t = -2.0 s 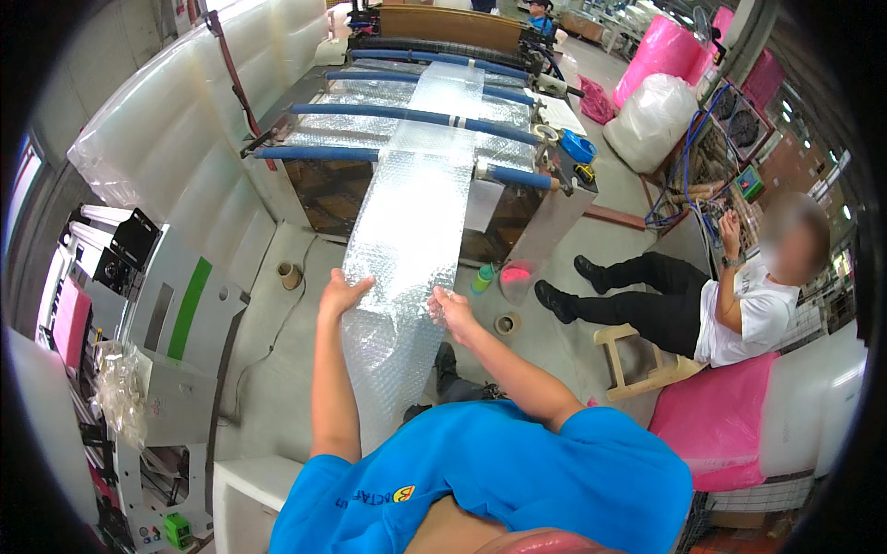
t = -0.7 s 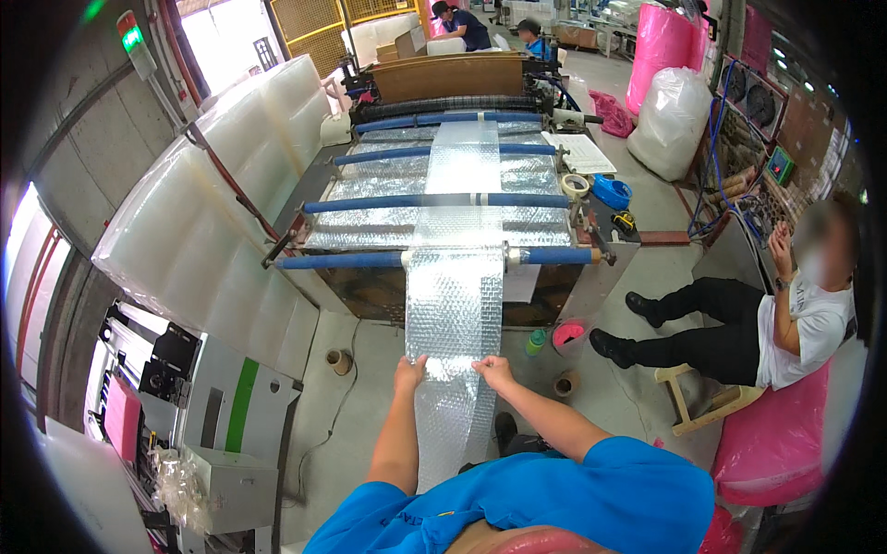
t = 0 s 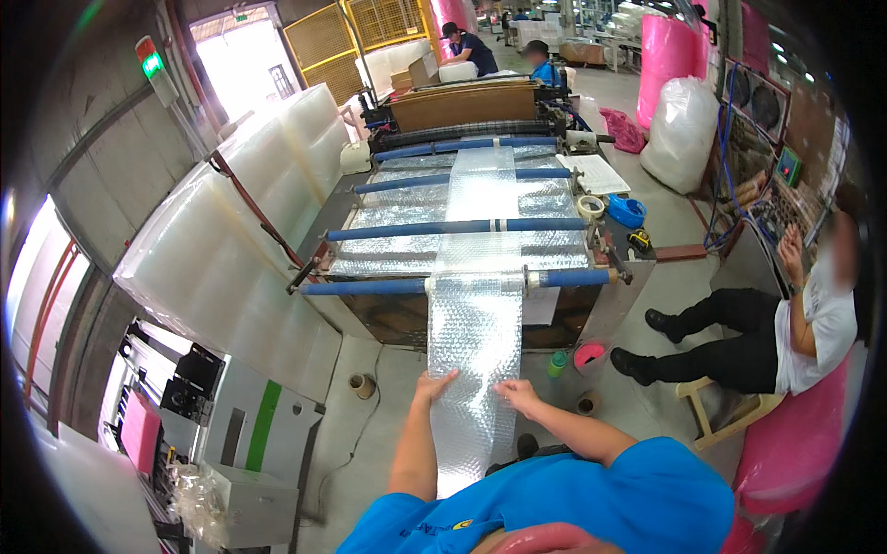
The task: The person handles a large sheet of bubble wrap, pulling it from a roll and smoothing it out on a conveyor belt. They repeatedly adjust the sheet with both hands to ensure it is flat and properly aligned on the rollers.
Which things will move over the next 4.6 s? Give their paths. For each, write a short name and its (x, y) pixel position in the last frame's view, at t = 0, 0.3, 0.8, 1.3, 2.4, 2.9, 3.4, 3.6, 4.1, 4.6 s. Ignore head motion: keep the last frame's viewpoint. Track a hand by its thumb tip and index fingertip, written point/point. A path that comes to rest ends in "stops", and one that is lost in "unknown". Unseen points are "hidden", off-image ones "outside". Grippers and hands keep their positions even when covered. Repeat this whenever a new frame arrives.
long clear bubble wrap sheet: (475, 325) (473, 341) (461, 374) (482, 352) (474, 302) (477, 334) (469, 367) (466, 382) (473, 369) (477, 333)
left hand: (456, 373)/(442, 376) (448, 403)/(428, 409) (402, 392)/(388, 393) (427, 410)/(423, 407) (433, 348)/(429, 363) (458, 405)/(435, 408) (441, 433)/(428, 424) (436, 436)/(425, 425) (437, 433)/(422, 429) (444, 431)/(432, 432)
right hand: (496, 388)/(496, 390) (497, 413)/(498, 419) (494, 402)/(487, 410) (508, 425)/(504, 418) (506, 370)/(496, 365) (510, 410)/(501, 407) (516, 423)/(506, 417) (500, 423)/(495, 422) (493, 435)/(496, 436) (493, 436)/(499, 437)

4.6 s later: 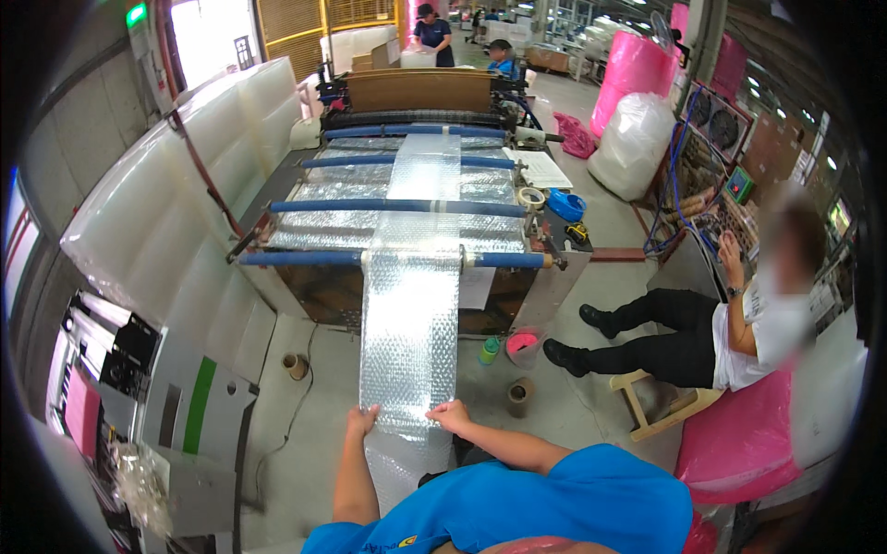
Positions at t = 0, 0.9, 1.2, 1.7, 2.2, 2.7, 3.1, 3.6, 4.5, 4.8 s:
long clear bubble wrap sheet: (412, 312) (401, 282) (400, 277) (398, 281) (413, 325) (405, 344) (406, 332) (415, 293) (402, 293) (392, 321)
left hand: (377, 409)/(365, 410) (370, 329)/(361, 331) (367, 331)/(365, 330) (375, 379)/(368, 379) (367, 382)/(361, 382) (357, 384)/(362, 385) (375, 393)/(371, 390) (386, 355)/(381, 356) (375, 390)/(358, 385) (348, 388)/(338, 385)
right hand: (427, 415)/(433, 417) (428, 338)/(432, 340) (429, 322)/(430, 327) (427, 395)/(428, 399) (468, 478)/(472, 481) (470, 208)/(459, 207) (440, 353)/(448, 341) (441, 362)/(440, 370) (426, 387)/(423, 396) (427, 384)/(422, 399)

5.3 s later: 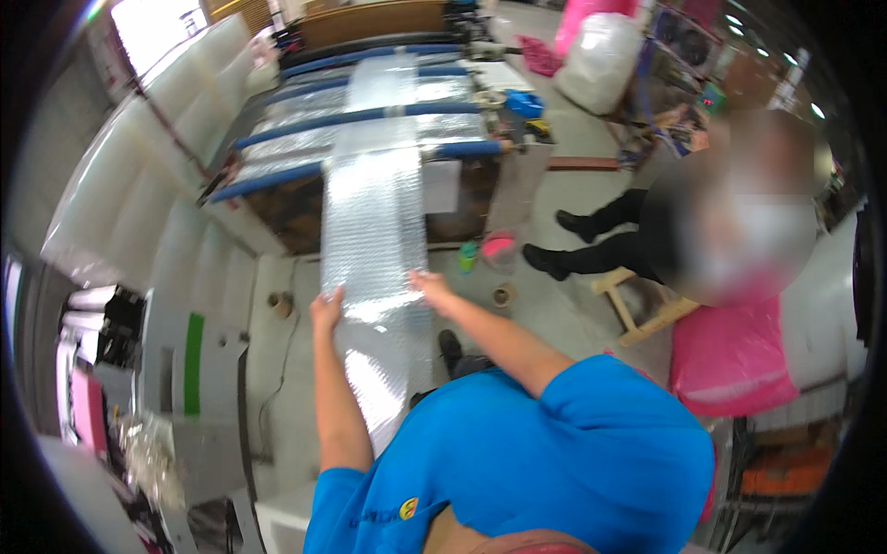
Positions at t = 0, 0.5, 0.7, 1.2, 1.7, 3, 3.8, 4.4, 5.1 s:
long clear bubble wrap sheet: (376, 242) (381, 225) (382, 218) (385, 192) (380, 173) (368, 243) (379, 230) (380, 203) (377, 205)
left hand: (341, 291)/(325, 296) (358, 302)/(347, 304) (364, 304)/(349, 312) (372, 279)/(360, 288) (357, 206)/(347, 216) (327, 307)/(321, 316) (352, 322)/(350, 330) (349, 267)/(347, 279) (364, 280)/(344, 289)
right hand: (410, 272)/(409, 285) (418, 291)/(417, 299) (418, 297)/(419, 305) (423, 274)/(423, 281) (413, 203)/(409, 209) (414, 293)/(413, 306) (419, 316)/(424, 322) (416, 262)/(417, 268) (410, 262)/(409, 267)

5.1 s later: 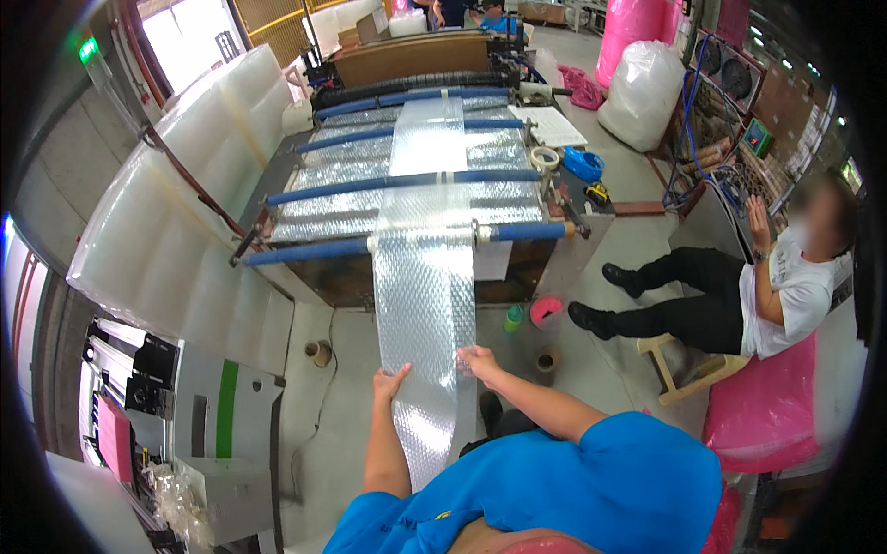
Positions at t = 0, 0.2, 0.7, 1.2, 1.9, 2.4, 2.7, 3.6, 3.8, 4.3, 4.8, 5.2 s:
long clear bubble wrap sheet: (425, 284) (427, 297) (417, 337) (425, 328) (430, 287) (425, 269) (420, 264) (421, 302) (421, 328) (415, 354) (431, 305) (424, 278)
left hand: (410, 365)/(388, 367) (408, 382)/(384, 381) (380, 380)/(364, 376) (394, 397)/(377, 396) (403, 392)/(390, 395) (398, 318)/(386, 323) (393, 293)/(386, 297) (398, 402)/(378, 402) (391, 403)/(367, 401) (365, 397)/(351, 398) (408, 408)/(385, 407) (405, 352)/(390, 354)
right hand: (460, 349)/(458, 352) (460, 387)/(460, 390) (458, 392)/(456, 398) (462, 394)/(463, 396) (465, 397)/(468, 401) (460, 320)/(461, 327) (457, 294)/(456, 300) (455, 399)/(457, 404) (457, 405)/(459, 411) (456, 407)/(456, 418) (467, 410)/(469, 415) (464, 359)/(464, 365)

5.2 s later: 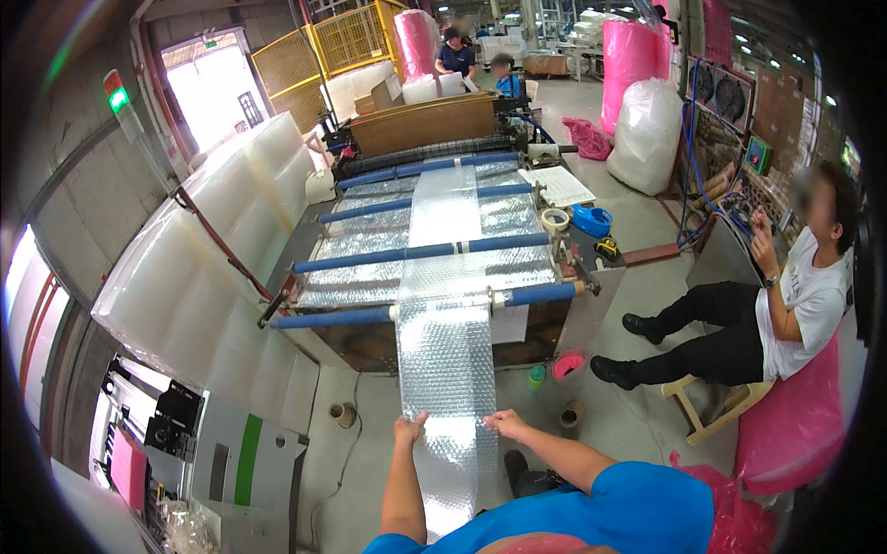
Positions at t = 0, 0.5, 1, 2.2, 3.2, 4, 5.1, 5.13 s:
long clear bubble wrap sheet: (445, 343) (439, 332) (444, 348) (447, 398) (444, 338) (447, 355) (443, 395) (445, 391)
left hand: (427, 414)/(413, 416) (420, 372)/(406, 373) (427, 434)/(413, 434) (400, 445)/(398, 449) (409, 369)/(409, 380) (428, 437)/(413, 442) (389, 455)/(391, 459) (392, 455)/(393, 459)
right hand: (485, 419)/(486, 424) (480, 372)/(479, 379) (474, 429)/(474, 432) (485, 456)/(485, 462) (483, 375)/(487, 378) (483, 449)/(485, 452) stops

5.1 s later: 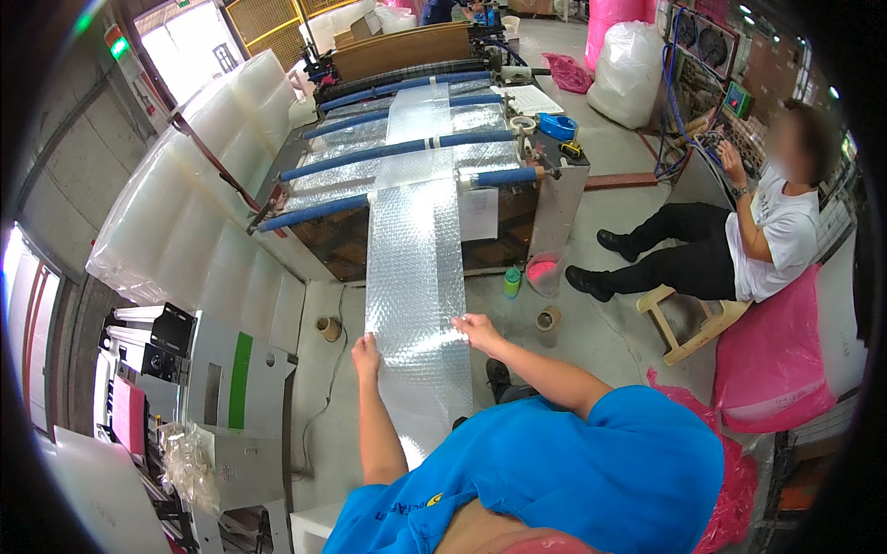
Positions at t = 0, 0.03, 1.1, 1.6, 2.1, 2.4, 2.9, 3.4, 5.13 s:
long clear bubble wrap sheet: (416, 270) (419, 267) (419, 219) (418, 218) (421, 244) (418, 259) (414, 270) (418, 257) (417, 251)
left hand: (368, 335)/(370, 342) (371, 336)/(373, 343) (384, 262)/(385, 271) (390, 271)/(387, 284) (406, 333)/(395, 340) (393, 330)/(378, 333) (380, 325)/(372, 328) (396, 344)/(384, 348) (396, 334)/(382, 341)
right hand: (454, 321)/(459, 331) (455, 322)/(461, 332) (457, 249)/(459, 258) (454, 261)/(454, 267) (453, 328)/(457, 333) (453, 337)/(455, 345) (451, 330)/(451, 340) (453, 349)/(458, 357) (451, 335)/(452, 342)

